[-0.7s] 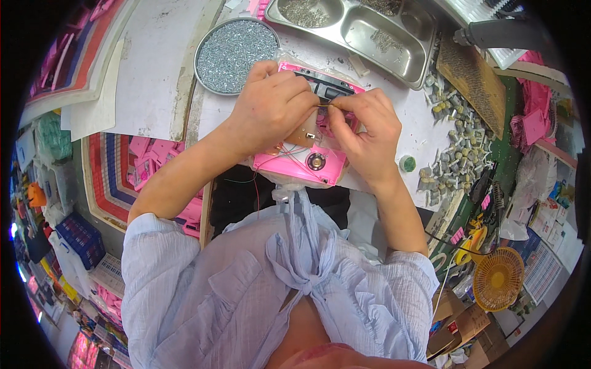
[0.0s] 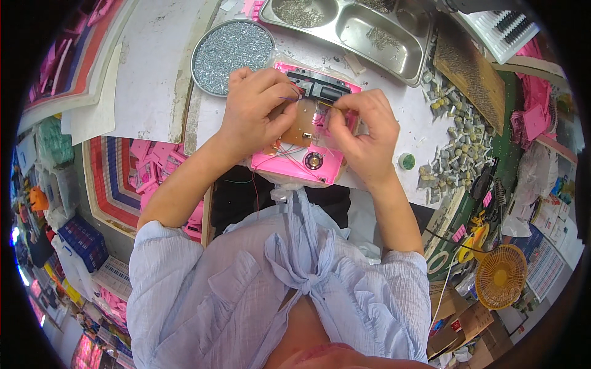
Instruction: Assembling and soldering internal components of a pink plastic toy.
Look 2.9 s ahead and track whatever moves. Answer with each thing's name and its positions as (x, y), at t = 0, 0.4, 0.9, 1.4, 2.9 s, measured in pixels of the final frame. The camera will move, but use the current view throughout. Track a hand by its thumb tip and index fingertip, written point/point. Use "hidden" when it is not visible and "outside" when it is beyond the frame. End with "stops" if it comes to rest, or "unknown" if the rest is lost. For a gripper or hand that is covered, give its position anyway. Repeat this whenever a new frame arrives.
thin yellow and red wires: (314, 101) (296, 97) (297, 92) (295, 101) hidden
left hand: (292, 106)/(294, 98) (292, 104)/(292, 98) (292, 104)/(291, 98) (289, 107)/(289, 98) (315, 111)/(314, 108)
right hand: (333, 113)/(336, 107) (306, 106)/(308, 99) (304, 106)/(308, 100) (305, 109)/(307, 104) (501, 220)/(500, 215)

